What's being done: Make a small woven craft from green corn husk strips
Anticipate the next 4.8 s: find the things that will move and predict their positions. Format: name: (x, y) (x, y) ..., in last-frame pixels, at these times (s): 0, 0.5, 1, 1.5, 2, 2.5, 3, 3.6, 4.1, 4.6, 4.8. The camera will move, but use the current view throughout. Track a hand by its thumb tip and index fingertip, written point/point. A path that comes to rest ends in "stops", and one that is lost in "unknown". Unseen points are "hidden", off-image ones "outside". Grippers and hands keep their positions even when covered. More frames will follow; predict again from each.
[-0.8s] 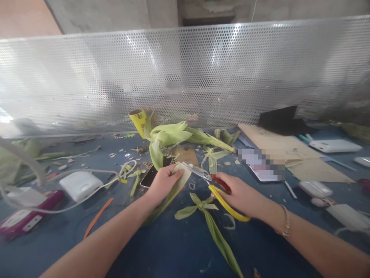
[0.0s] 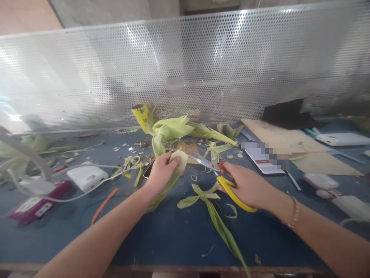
scissors with red and yellow handles: (221, 176) (219, 180) (225, 179) (223, 181) (230, 165) (259, 176) stops
green corn husk leaf: (172, 178) (176, 183) (178, 188) (183, 191) (175, 182) (208, 190) (213, 205) (247, 209) (216, 215) (217, 213) (214, 213)
left hand: (181, 158)/(180, 161) (185, 161)/(183, 166) (193, 167)/(189, 172) (196, 174)/(189, 182) (189, 162)/(189, 166) (200, 153)/(199, 159) (204, 166)/(205, 166) (208, 170)/(210, 173) (205, 174)/(206, 173) (209, 175)/(206, 169) (209, 174)/(206, 170)
right hand: (219, 185)/(222, 174) (215, 187)/(216, 177) (219, 185)/(237, 186) (218, 190)/(224, 182) (227, 170)/(239, 174) (215, 155)/(207, 158) (211, 170)/(204, 166) (210, 171)/(206, 170) (213, 173)/(208, 171) (210, 173)/(207, 171) (210, 173)/(207, 171)

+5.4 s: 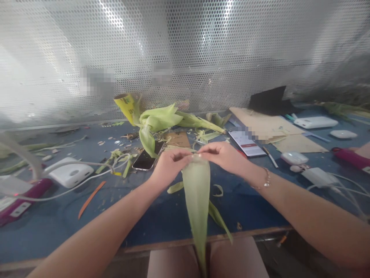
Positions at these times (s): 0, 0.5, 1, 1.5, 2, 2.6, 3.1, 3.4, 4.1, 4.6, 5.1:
scissors with red and yellow handles: (227, 156) (223, 157) (216, 141) (209, 154) (211, 155) (212, 156) (211, 156) (211, 155) (215, 145) (235, 153) (235, 153)
green corn husk leaf: (197, 193) (190, 176) (169, 167) (169, 170) (166, 167) (159, 165) (161, 167) (161, 166) (173, 168) (187, 181) (204, 187)
left hand: (193, 156)/(193, 157) (182, 148)/(181, 152) (164, 136)/(160, 147) (166, 138)/(161, 150) (171, 139)/(171, 144) (172, 140)/(169, 147) (176, 142)/(174, 150) (176, 143)/(174, 151) (180, 145)/(179, 149) (185, 153)/(181, 153) (191, 158)/(191, 156)
right hand: (201, 153)/(200, 157) (223, 159)/(226, 159) (210, 148)/(216, 143) (204, 161)/(209, 153) (204, 161)/(216, 160) (204, 160)/(216, 162) (203, 163)/(215, 162) (204, 160)/(217, 162) (210, 149)/(221, 154) (196, 154)/(194, 147) (199, 154)/(195, 155)

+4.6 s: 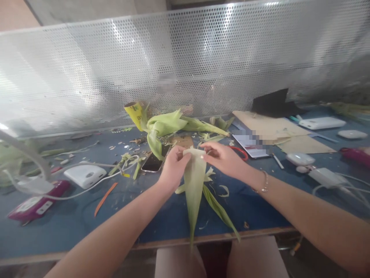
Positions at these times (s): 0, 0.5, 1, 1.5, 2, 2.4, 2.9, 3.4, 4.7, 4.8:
green corn husk leaf: (194, 181) (211, 187) (212, 188) (212, 192) (214, 193) (212, 195) (213, 194) (213, 195) stops
left hand: (192, 154)/(187, 155) (197, 159)/(198, 157) (198, 154)/(195, 154) (202, 162)/(202, 162) (201, 166)/(201, 165) (199, 166)/(202, 164) (199, 162)/(201, 164) (201, 165)/(202, 165) (203, 165)/(201, 164) (205, 164)/(200, 163)
right hand: (202, 155)/(200, 149) (205, 156)/(201, 157) (205, 158)/(202, 162) (203, 159)/(204, 163) (204, 163)/(202, 165) (205, 165)/(204, 165) (206, 160)/(201, 162) (205, 164)/(202, 165) stops

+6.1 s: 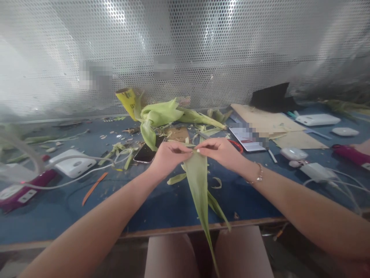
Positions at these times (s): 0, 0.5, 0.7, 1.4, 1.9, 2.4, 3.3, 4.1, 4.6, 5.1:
scissors with red and yellow handles: (235, 145) (235, 145) (235, 145) (235, 145) (235, 145) (235, 145) (235, 145) (235, 145) (224, 139) (219, 137)
green corn husk leaf: (198, 181) (196, 181) (194, 174) (199, 184) (198, 180) (198, 177) (199, 176) (200, 173) (182, 137) (175, 130)
left hand: (194, 155)/(191, 153) (194, 154)/(192, 150) (192, 152)/(192, 148) (197, 164)/(191, 159) (194, 158)/(195, 158) (191, 153)/(197, 151) (196, 159)/(192, 156) (195, 164)/(198, 162) (176, 134)/(173, 135) (172, 135)/(167, 137)
right hand: (197, 152)/(193, 152) (197, 153)/(194, 152) (196, 151)/(193, 149) (196, 158)/(192, 160) (198, 155)/(195, 157) (198, 153)/(195, 153) (198, 157)/(194, 158) (199, 156)/(192, 164) unknown

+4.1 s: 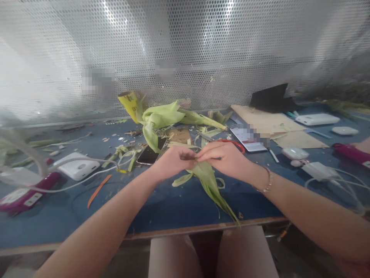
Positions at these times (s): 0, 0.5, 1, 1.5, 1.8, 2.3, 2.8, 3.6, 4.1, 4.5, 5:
scissors with red and yellow handles: (234, 145) (225, 140) (221, 138) (204, 149) (202, 152) (200, 152) (201, 152) (201, 154) (209, 145) (217, 145) (221, 152)
green corn husk leaf: (204, 173) (185, 138) (178, 132) (166, 119) (174, 121) (177, 124) (178, 124) (185, 128) (177, 137) (185, 143) (189, 148)
left hand: (199, 165)/(201, 163) (179, 136)/(176, 136) (174, 136)/(170, 139) (164, 131)/(158, 134) (172, 134)/(168, 137) (174, 135)/(170, 137) (174, 135)/(170, 137) (179, 137)/(174, 138) (182, 138)/(178, 139) (192, 144)/(189, 144) (198, 148)/(192, 147)

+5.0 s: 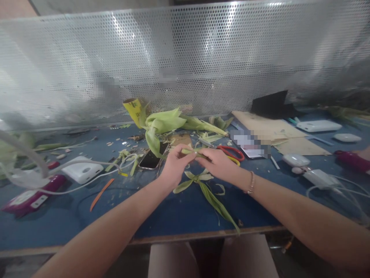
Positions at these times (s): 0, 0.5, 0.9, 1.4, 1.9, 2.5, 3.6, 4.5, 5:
green corn husk leaf: (191, 153) (198, 152) (200, 147) (201, 144) (194, 153) (200, 143) (200, 144) (198, 146) (196, 148)
knotted corn husk craft: (198, 181) (198, 181) (199, 180) (201, 160) (198, 144) (197, 151) (197, 154) stops
left hand: (199, 154)/(193, 153) (200, 154)/(193, 155) (201, 191)/(191, 178) (197, 164)/(189, 166) (197, 158)/(189, 161) (195, 157)/(196, 152) (199, 157)/(195, 150) (208, 159)/(202, 152) (201, 151)/(197, 150)
right hand: (196, 158)/(199, 164) (198, 155)/(196, 152) (207, 147)/(205, 147) (208, 145)/(207, 145) (207, 156)/(203, 157) (207, 145)/(205, 144) (207, 144)/(206, 144) (205, 147)/(205, 146) (201, 153)/(200, 151)

